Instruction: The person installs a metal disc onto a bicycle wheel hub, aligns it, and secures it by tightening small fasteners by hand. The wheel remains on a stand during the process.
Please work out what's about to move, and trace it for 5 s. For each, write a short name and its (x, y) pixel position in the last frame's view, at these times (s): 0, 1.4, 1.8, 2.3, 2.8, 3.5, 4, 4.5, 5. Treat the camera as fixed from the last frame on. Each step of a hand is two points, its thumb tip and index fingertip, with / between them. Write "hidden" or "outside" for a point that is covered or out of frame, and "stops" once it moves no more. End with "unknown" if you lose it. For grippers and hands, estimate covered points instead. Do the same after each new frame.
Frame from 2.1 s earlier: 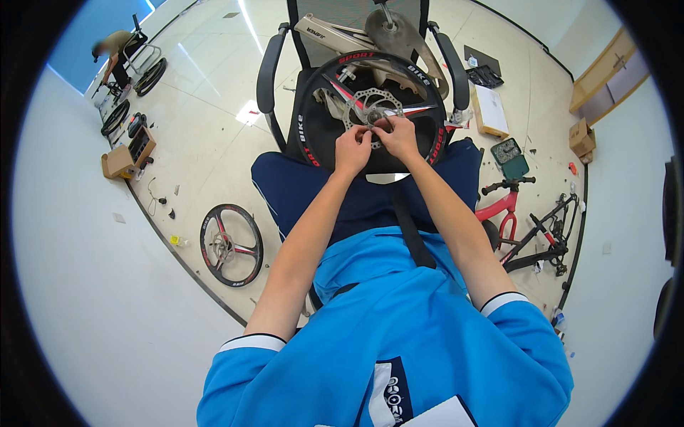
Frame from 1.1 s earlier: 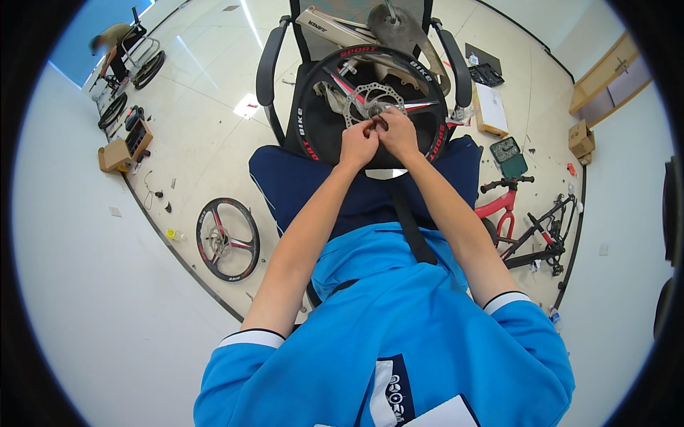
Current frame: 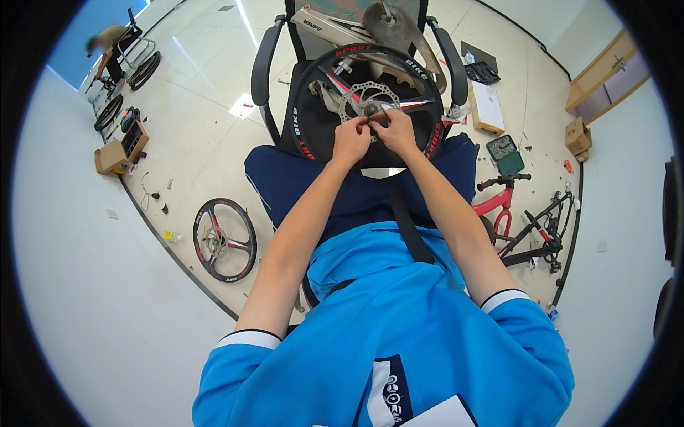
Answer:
right hand: (373, 123)/(375, 117) (406, 127)/(394, 139) (407, 127)/(395, 143) (402, 130)/(390, 145) (405, 131)/(394, 146) (405, 136)/(394, 152) (405, 135)/(395, 150) (406, 138)/(395, 153) (425, 153)/(409, 164)

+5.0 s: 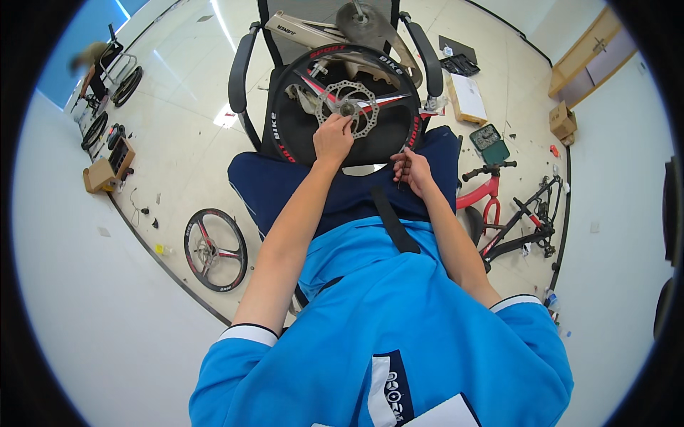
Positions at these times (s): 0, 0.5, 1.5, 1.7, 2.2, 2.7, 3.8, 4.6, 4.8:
small metal bolt: hidden hidden hidden hidden hidden hidden hidden (331, 135) (345, 126)
left hand: (350, 122)/(349, 119) (349, 122)/(346, 118) (348, 121)/(346, 118) (349, 120)/(346, 117) (349, 120)/(344, 118) (348, 122)/(346, 118) (319, 142)/(323, 142) (328, 136)/(325, 138) (344, 129)/(341, 124)

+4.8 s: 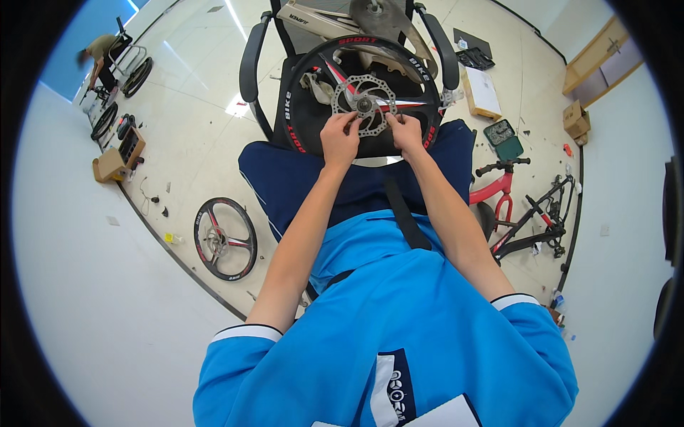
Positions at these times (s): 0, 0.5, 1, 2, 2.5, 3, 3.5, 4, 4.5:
right hand: (386, 115)/(388, 125) (386, 114)/(386, 124) (386, 114)/(387, 124) (385, 114)/(387, 124) (386, 114)/(387, 125) (392, 118)/(390, 128) (391, 109)/(383, 120) (391, 114)/(382, 124) (366, 113)/(367, 113)

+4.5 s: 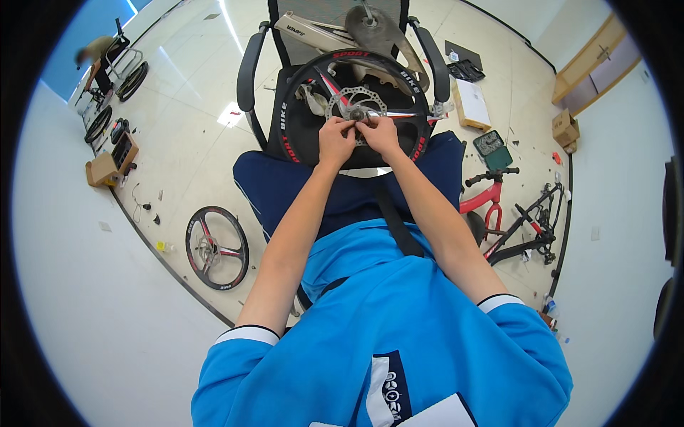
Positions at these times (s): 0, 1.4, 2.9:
right hand: (358, 125)/(360, 125) (364, 126)/(365, 133) (381, 126)/(373, 133)

